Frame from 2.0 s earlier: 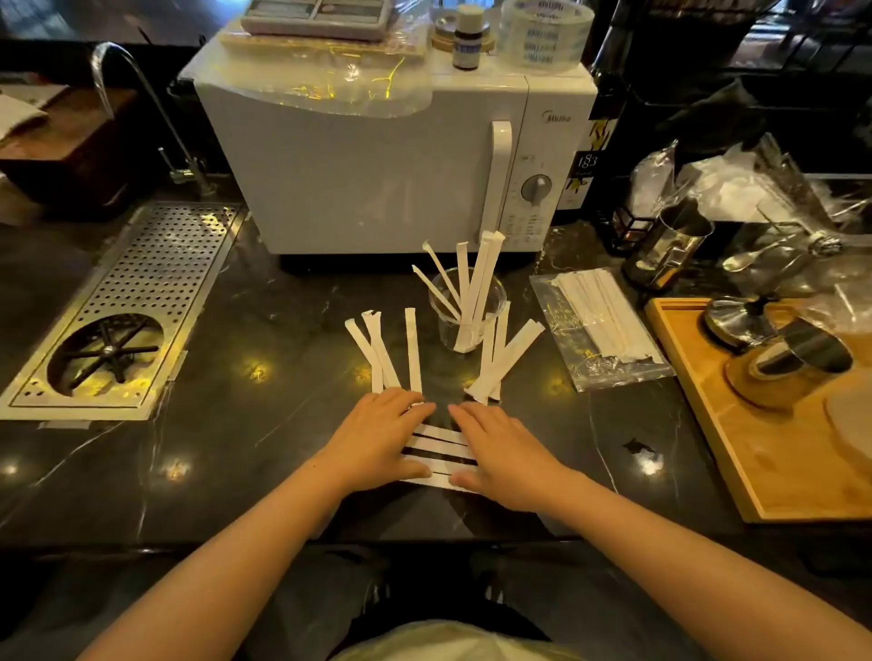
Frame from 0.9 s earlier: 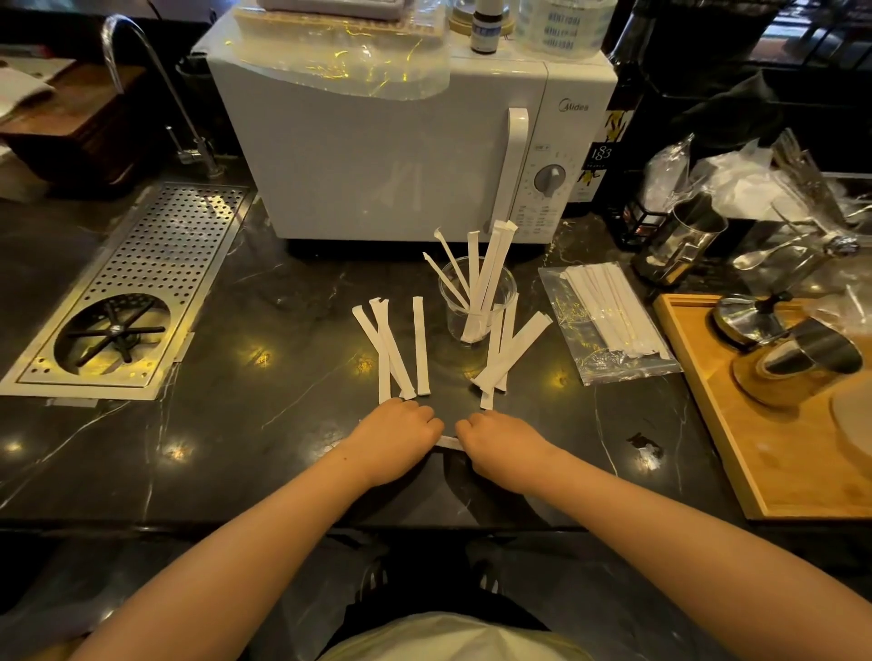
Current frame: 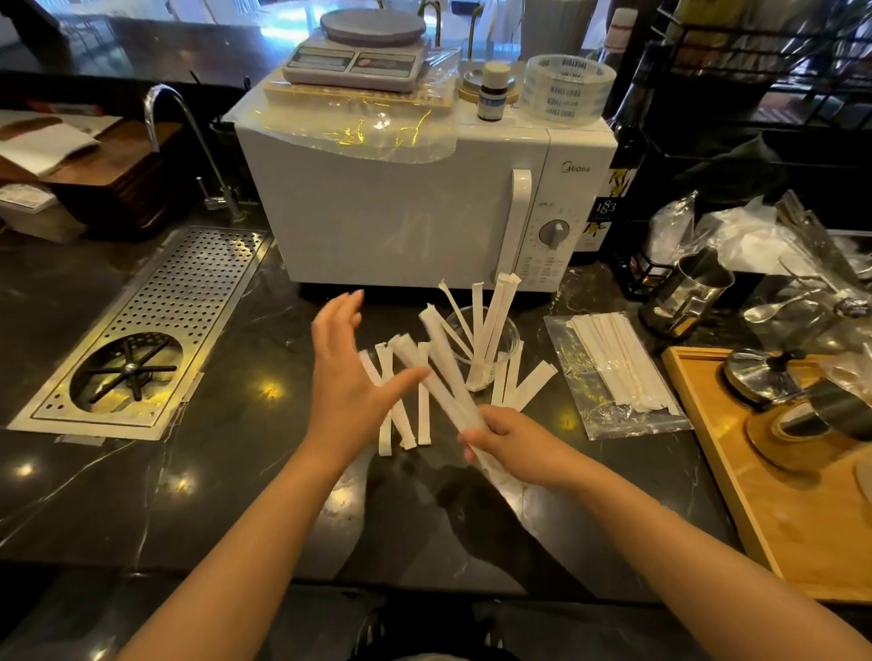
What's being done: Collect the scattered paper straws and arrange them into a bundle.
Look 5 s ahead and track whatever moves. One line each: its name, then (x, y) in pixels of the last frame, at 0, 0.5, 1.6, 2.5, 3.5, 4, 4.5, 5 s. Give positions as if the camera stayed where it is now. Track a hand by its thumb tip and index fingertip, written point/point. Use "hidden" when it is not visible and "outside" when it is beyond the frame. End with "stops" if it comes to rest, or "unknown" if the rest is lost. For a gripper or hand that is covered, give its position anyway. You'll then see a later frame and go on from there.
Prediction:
bundle of white paper-wrapped straws: (456, 398) (424, 423) (395, 423) (396, 415) (388, 383) (338, 379) (321, 388) (320, 387)
small bunch of white paper-wrapped straws: (516, 382) (516, 382) (509, 403) (479, 401) (381, 363) hidden hidden hidden
left hand: (428, 362)/(368, 285) (450, 385)/(464, 413) (417, 382)/(424, 414) (415, 374)/(425, 408) (373, 324)/(417, 357) (373, 356)/(369, 368) (353, 362)/(347, 377) (351, 364)/(344, 377)
right hand: (455, 428)/(456, 442) (418, 450)/(412, 475) (515, 418)/(479, 402) (481, 399)/(472, 388) (376, 339)/(374, 332) (356, 295)/(366, 315) (379, 387)/(427, 346) (379, 397)/(409, 377)

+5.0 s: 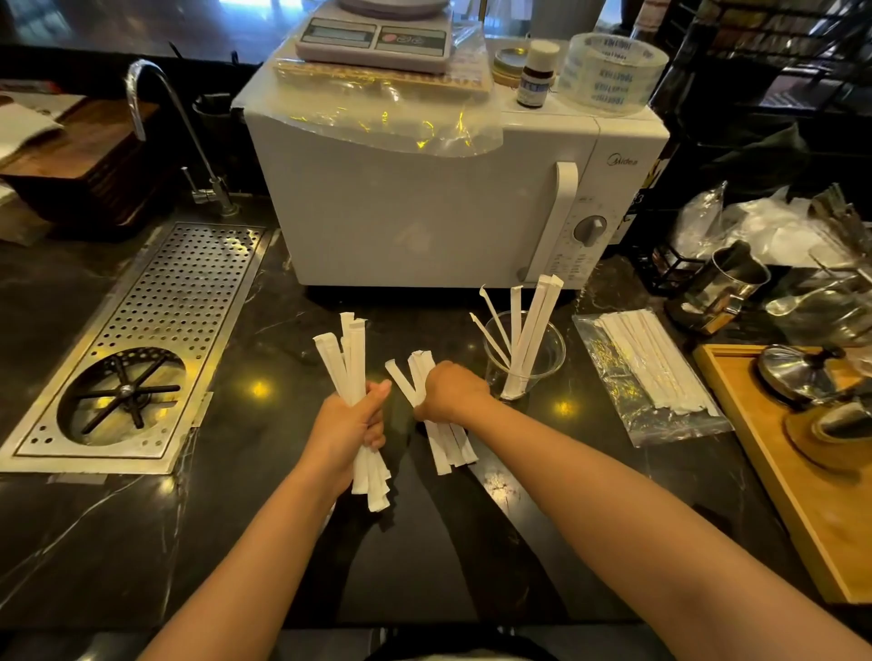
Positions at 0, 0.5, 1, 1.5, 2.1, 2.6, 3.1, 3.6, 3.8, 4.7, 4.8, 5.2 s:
bundle of white paper-wrapped straws: (358, 410) (356, 408) (382, 379) (474, 366) (510, 366) (554, 372) (566, 401) (563, 384) (593, 332) (546, 323) (544, 327) (537, 338)
small bunch of white paper-wrapped straws: (435, 412) (432, 413) (443, 359) (491, 364) hidden hidden hidden hidden hidden hidden hidden hidden
left hand: (389, 382)/(384, 398) (388, 381)/(381, 395) (414, 349)/(406, 374) (523, 400)/(512, 333) (531, 356)/(556, 345) (564, 401)/(563, 361) (567, 428)/(574, 391) (573, 387)/(576, 363) (604, 346)/(622, 296) (557, 309)/(549, 281) (552, 298)/(548, 259) (529, 310)/(524, 294)
right hand: (412, 412)/(439, 387) (424, 410)/(426, 400) (429, 357)/(429, 355) (472, 367)/(459, 366) (484, 361)/(497, 311) (519, 363)/(535, 350) (526, 400)/(543, 363) (533, 361)/(521, 371) (556, 285)/(561, 315) (528, 282)/(538, 251) (533, 282)/(533, 244) (529, 300)/(521, 277)

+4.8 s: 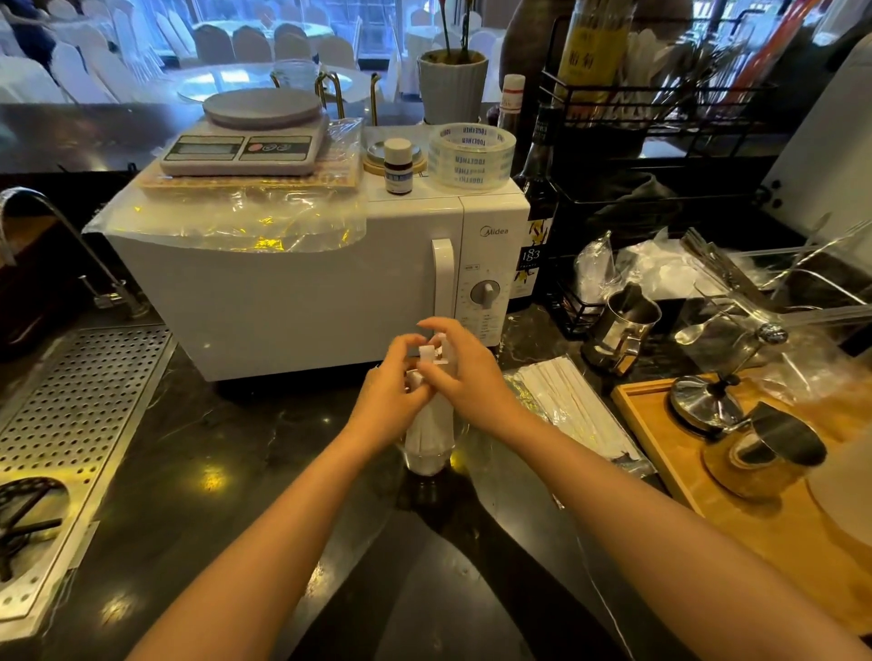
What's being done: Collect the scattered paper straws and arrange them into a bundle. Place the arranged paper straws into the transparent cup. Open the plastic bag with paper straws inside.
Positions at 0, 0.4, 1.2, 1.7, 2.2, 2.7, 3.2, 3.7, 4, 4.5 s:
bundle of white paper-wrapped straws: (431, 406) (427, 417) (419, 393) stops
clear plastic zip bag: (572, 416) (572, 416) (572, 416) (572, 416) (572, 416) (563, 427) (565, 431) (578, 425) (540, 480) (469, 493)
pack of thin white paper straws: (576, 408) (576, 408) (576, 408) (576, 408) (576, 408) (568, 408) (568, 417) (579, 420) (549, 474) (472, 501)
left hand: (440, 373)/(434, 334) (420, 388)/(418, 369) (432, 374)/(421, 313) (570, 400)/(564, 338) (579, 470)/(559, 414) (573, 474)/(538, 428) (548, 462)/(558, 455) (545, 407)/(552, 418) (560, 454)/(544, 455) (438, 466)/(440, 488)
right hand: (418, 360)/(416, 321) (416, 378)/(413, 352) (427, 375)/(434, 309) (557, 376)/(577, 315) (589, 456)/(603, 393) (583, 469)/(595, 412) (594, 461)/(598, 439) (620, 404)/(619, 412) (604, 425)/(600, 422) (512, 444)/(533, 456)

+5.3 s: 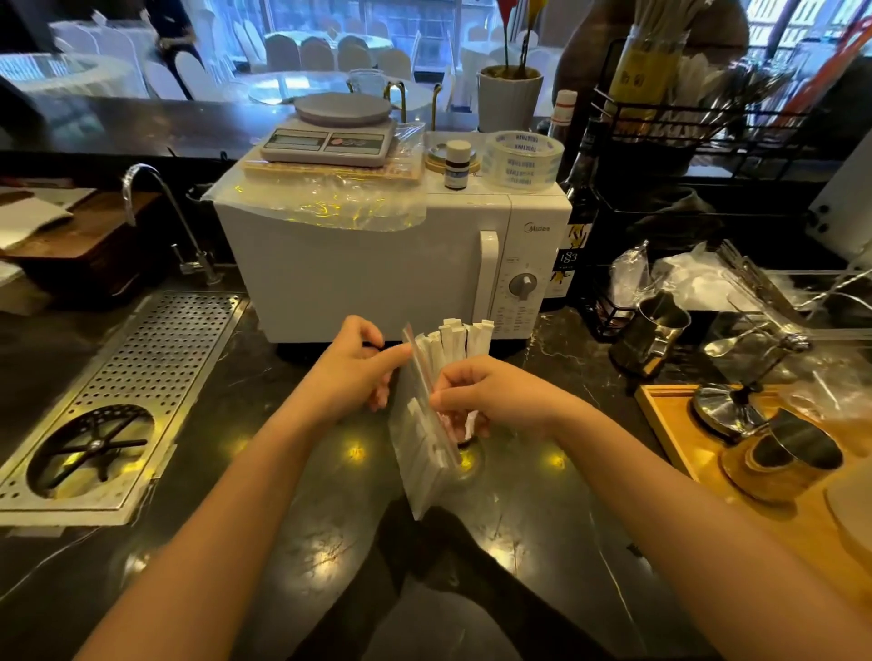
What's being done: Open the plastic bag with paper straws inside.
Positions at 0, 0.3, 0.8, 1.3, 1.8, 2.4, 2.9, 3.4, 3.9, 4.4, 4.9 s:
clear plastic zip bag: (422, 429) (412, 430) (408, 434) (404, 430) (403, 430) (408, 425) (416, 419) (423, 421) (421, 426) (414, 451) (392, 439)
pack of thin white paper straws: (426, 451) (416, 462) (415, 464) (410, 468) (410, 466) (413, 463) (418, 457) (422, 460) (421, 452) (418, 461) (381, 439)
left hand: (414, 344)/(398, 343) (429, 367)/(423, 419) (436, 373)/(441, 418) (418, 367)/(431, 416) (413, 363)/(425, 406) (417, 376)/(421, 396) (424, 357)/(434, 401) (426, 362)/(442, 393) (399, 396)/(393, 416) (356, 393)/(344, 409) (408, 367)/(403, 346)
right hand: (425, 396)/(436, 411) (408, 393)/(401, 413) (399, 415)/(400, 420) (391, 405)/(414, 416) (390, 380)/(406, 415) (397, 367)/(391, 407) (408, 373)/(399, 397) (419, 375)/(414, 403) (441, 395)/(460, 410) (480, 412)/(497, 427) (437, 359)/(395, 407)

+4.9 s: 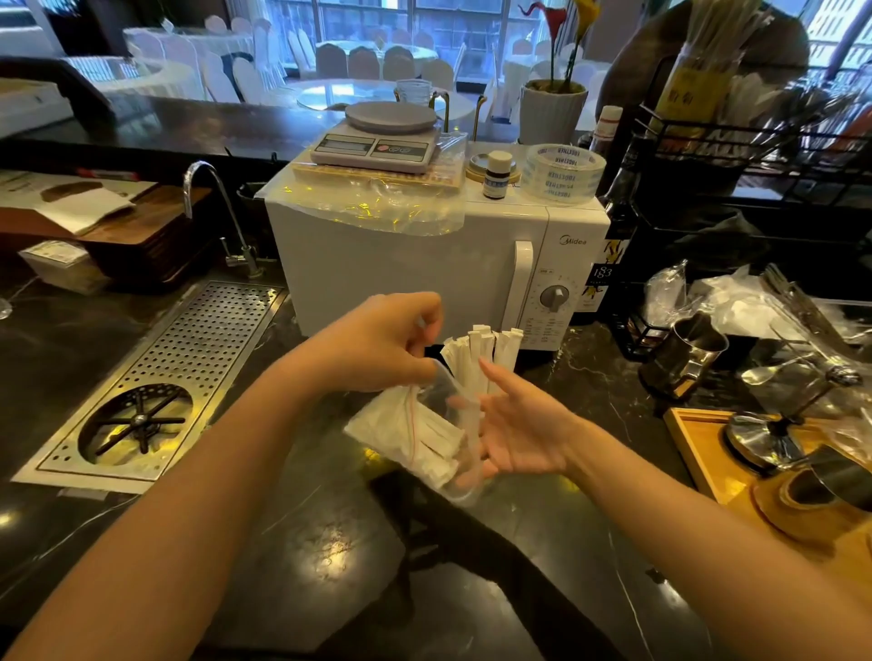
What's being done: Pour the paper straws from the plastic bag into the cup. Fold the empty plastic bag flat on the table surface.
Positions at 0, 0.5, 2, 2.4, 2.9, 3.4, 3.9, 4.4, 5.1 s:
clear plastic zip bag: (422, 433) (454, 448) (495, 328) (496, 326) (524, 243) (576, 232) (635, 340) (604, 436) (583, 418)
pack of thin white paper straws: (409, 435) (448, 422) (493, 329) (488, 368) (496, 368) stops
left hand: (438, 367)/(436, 346) (471, 327)/(450, 324) (490, 322)/(497, 272) (488, 313)/(503, 268) (493, 235)/(510, 221) (527, 199)/(545, 194) (586, 294)/(589, 313) (560, 418)/(560, 370) (563, 407)/(548, 382)
right hand: (466, 362)/(422, 406) (445, 393)/(401, 383) (496, 307)/(490, 276) (500, 300)/(498, 260) (542, 229)/(533, 217) (636, 201)/(612, 203) (689, 311)/(685, 344) (643, 407)/(646, 411) (629, 422)/(619, 406)

